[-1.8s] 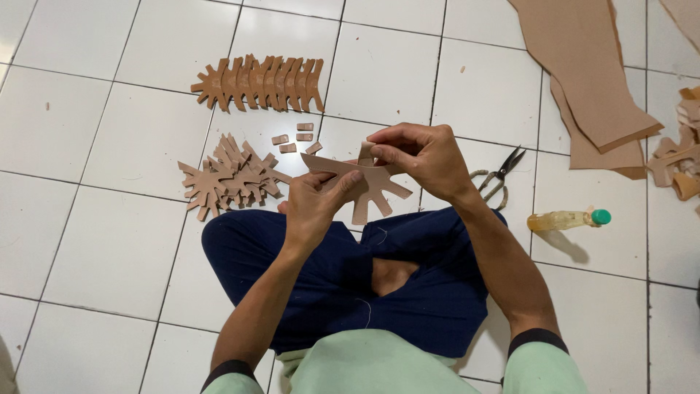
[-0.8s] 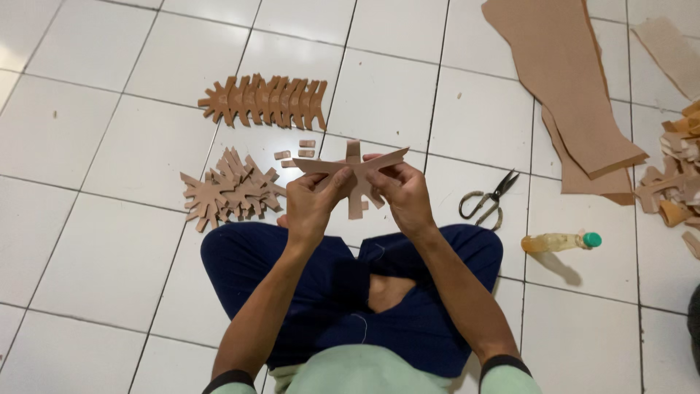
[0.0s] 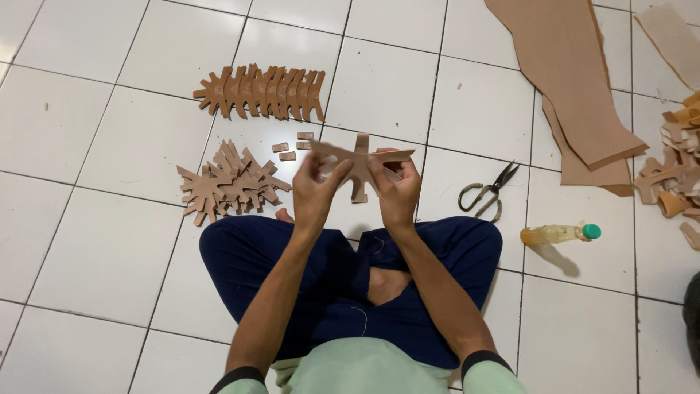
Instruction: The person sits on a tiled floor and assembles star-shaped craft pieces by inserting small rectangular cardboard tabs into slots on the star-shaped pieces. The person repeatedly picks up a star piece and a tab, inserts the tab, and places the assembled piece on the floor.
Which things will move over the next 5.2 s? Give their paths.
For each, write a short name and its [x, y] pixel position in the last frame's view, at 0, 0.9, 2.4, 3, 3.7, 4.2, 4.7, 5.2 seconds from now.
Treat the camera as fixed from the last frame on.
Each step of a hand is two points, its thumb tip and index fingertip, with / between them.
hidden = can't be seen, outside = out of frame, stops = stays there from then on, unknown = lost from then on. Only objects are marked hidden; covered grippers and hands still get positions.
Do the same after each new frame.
tan star-shaped cutout: [360, 164] [330, 187] [215, 168] stops
tan star-shaped cutout: [313, 94] [313, 94] [316, 107] [361, 177] [348, 203] [358, 215] [360, 206] [362, 205]
small rectangular tan tab: [362, 143] [331, 164] hidden hidden hidden hidden hidden hidden
small rectangular tan tab: [313, 157] [313, 157] [402, 192] [366, 204] [393, 171] [363, 189] [362, 183] [363, 183]
left hand: [351, 165]/[338, 152] [336, 182]/[326, 166] [333, 123]/[329, 118] [326, 176]/[326, 168] [337, 198]/[333, 192] [351, 211]/[350, 203] [353, 201]/[353, 197] [355, 199]/[354, 193]
right hand: [373, 160]/[376, 155] [366, 175]/[364, 163] [404, 193]/[406, 186] [370, 203]/[368, 197] [400, 172]/[401, 162] [370, 183]/[370, 175] stops

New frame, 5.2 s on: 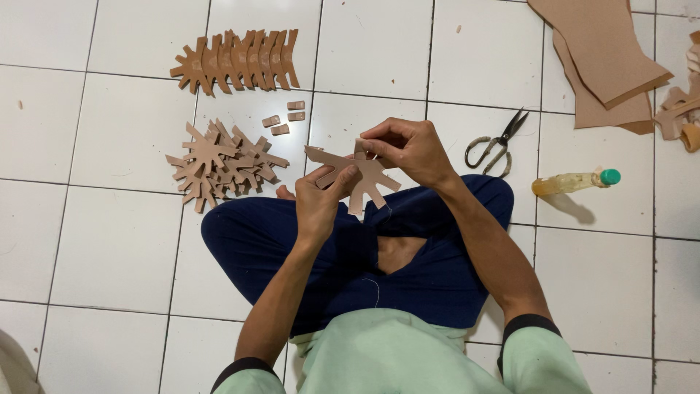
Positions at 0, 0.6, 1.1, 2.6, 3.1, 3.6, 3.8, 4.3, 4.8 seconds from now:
tan star-shaped cutout: [362, 173] [361, 172] [357, 163] [352, 159] [336, 165] [215, 167] [206, 165] stops
tan star-shaped cutout: [287, 58] [287, 58] [287, 58] [287, 58] [287, 58] [287, 58] [287, 58] [287, 58] [317, 67]
small rectangular tan tab: [361, 150] [358, 150] [353, 140] [343, 135] [326, 145] hidden hidden hidden hidden
small rectangular tan tab: [315, 149] [315, 149] [315, 149] [315, 149] [315, 149] [315, 149] [315, 149] [338, 144] [373, 143]
left hand: [354, 168]/[353, 161] [351, 168]/[345, 166] [350, 159]/[344, 158] [350, 157]/[340, 141] [333, 163]/[327, 153] [235, 168]/[218, 159] [251, 196]/[254, 181] [295, 119]/[284, 110] [311, 81]/[303, 78]
right hand: [368, 144]/[364, 138] [366, 146]/[362, 140] [387, 122]/[379, 113] [364, 153]/[360, 144] [364, 152]/[362, 140] [357, 163]/[355, 155] [342, 162]/[343, 150] [337, 154]/[338, 146] [375, 143]/[379, 134]

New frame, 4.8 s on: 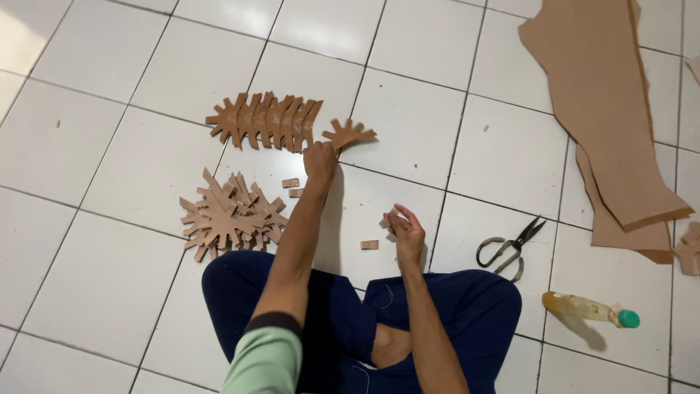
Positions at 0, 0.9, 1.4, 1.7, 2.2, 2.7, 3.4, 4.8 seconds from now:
tan star-shaped cutout: [347, 136] [375, 258] [380, 277] [383, 278] [381, 274] [379, 261] [378, 254] [354, 251]
small rectangular tan tab: [388, 220] [405, 231] [388, 252] [386, 253] [384, 252] [379, 239] [379, 235] [347, 233]
left hand: [338, 143]/[331, 139] [358, 240]/[355, 227] [368, 257]/[368, 245] [372, 261]/[371, 245] [371, 256]/[369, 248] [368, 245]/[367, 241] [369, 241]/[370, 237] [350, 243]/[344, 231]
right hand: [389, 213]/[394, 204] [410, 215]/[413, 202] [391, 234]/[390, 221] [389, 237]/[388, 226] [387, 236]/[386, 224] [408, 220]/[404, 205] [384, 236]/[387, 229] [382, 233]/[379, 223]

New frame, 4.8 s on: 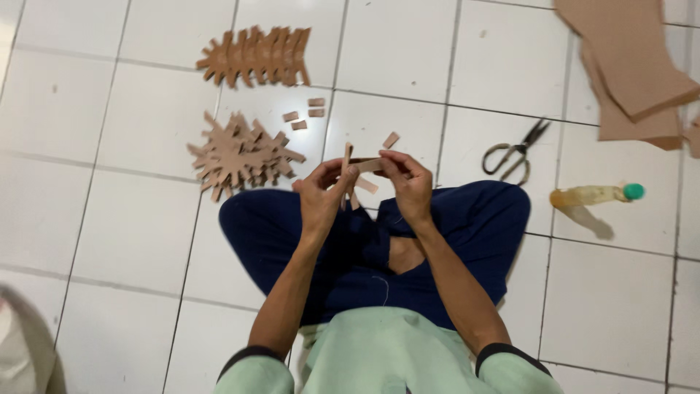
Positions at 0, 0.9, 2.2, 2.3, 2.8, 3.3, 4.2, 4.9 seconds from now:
tan star-shaped cutout: [358, 170] [226, 157] stops
tan star-shaped cutout: [299, 56] [299, 56] [296, 60] [298, 60] [332, 105] [376, 166] [384, 176] [384, 177]
small rectangular tan tab: [316, 113] [316, 113] [392, 145] [393, 143] [407, 135] [399, 133] [385, 152] [385, 154]
left hand: [354, 169]/[347, 162] [307, 147]/[301, 129] [309, 84]/[284, 51] [306, 76]/[292, 61] [286, 85]/[298, 90] [362, 165]/[362, 155] [372, 174]/[374, 168] [375, 173]/[374, 174]
right hand: [386, 160]/[381, 151] [376, 167]/[378, 155] [388, 143]/[388, 135] [388, 141]/[387, 135] [411, 127]/[409, 123] [409, 127]/[409, 118] [389, 150]/[387, 141] [392, 152]/[388, 144]

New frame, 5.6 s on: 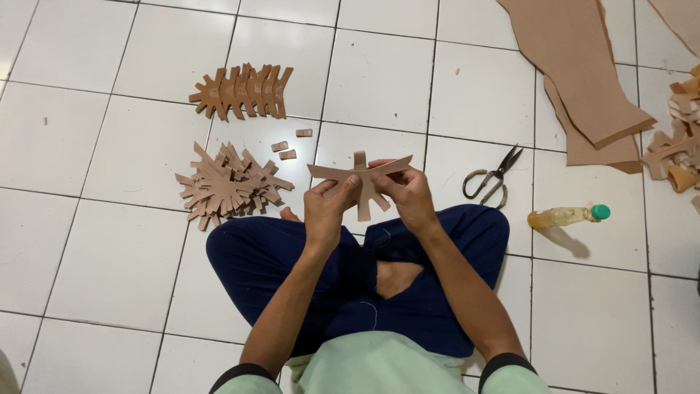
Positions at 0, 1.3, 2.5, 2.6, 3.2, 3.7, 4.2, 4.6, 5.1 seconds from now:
tan star-shaped cutout: [362, 180] [359, 180] [363, 178] [362, 180] [311, 183] [205, 176] [195, 189] stops
tan star-shaped cutout: [279, 91] [279, 91] [279, 91] [279, 91] [279, 91] [279, 91] [280, 94] [316, 115] [288, 221]
small rectangular tan tab: [304, 132] [304, 132] [304, 132] [304, 132] [304, 132] [304, 132] [341, 153] [368, 169] [423, 185]
left hand: [354, 178]/[355, 177] [353, 177]/[354, 181] [362, 178]/[350, 160] [359, 179]/[352, 166] [312, 178]/[305, 169] [222, 168]/[207, 162] [291, 108]/[279, 92] [321, 114]/[311, 106] [252, 220]/[263, 217]
right hand: [377, 173]/[372, 164] [373, 169]/[368, 161] [377, 176]/[373, 166] [375, 179]/[369, 170] [369, 177]/[368, 164] [357, 182]/[357, 172] [309, 148]/[301, 135] [372, 169]/[373, 163] [431, 182]/[432, 178]

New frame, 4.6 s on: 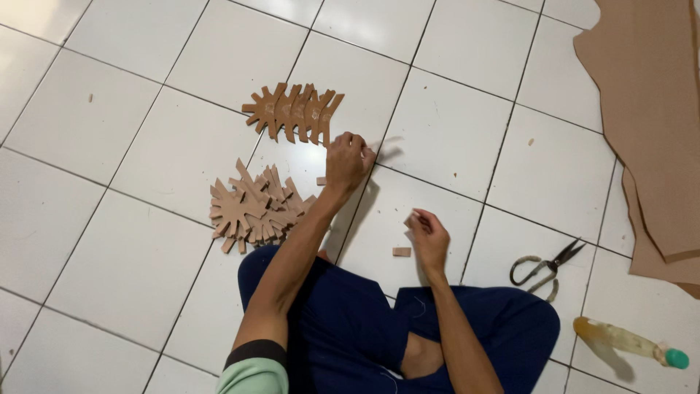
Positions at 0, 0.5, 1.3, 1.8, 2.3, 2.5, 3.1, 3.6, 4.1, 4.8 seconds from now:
tan star-shaped cutout: [372, 151] [322, 265] [307, 251] [289, 246] [303, 236] [328, 230] [382, 239] [418, 269] [424, 280] [423, 279]
small rectangular tan tab: [413, 220] [466, 249] [449, 241] [442, 235] [436, 231] [416, 227] [442, 231] [440, 242] [430, 255] [430, 257]
left hand: [373, 145]/[364, 135] [278, 243]/[289, 241] [289, 235]/[289, 225] [267, 231]/[269, 223] [288, 215]/[286, 208] [316, 205]/[318, 198] [368, 218]/[367, 208] [396, 246]/[396, 235] [398, 256]/[398, 247] [401, 256]/[397, 251]
right hand: [412, 214]/[413, 207] [470, 241]/[472, 236] [450, 228]/[453, 219] [443, 224]/[444, 215] [440, 212]/[445, 205] [416, 204]/[422, 196] [454, 212]/[454, 203] [440, 217]/[441, 207] [427, 234]/[424, 222] [424, 237]/[423, 225]

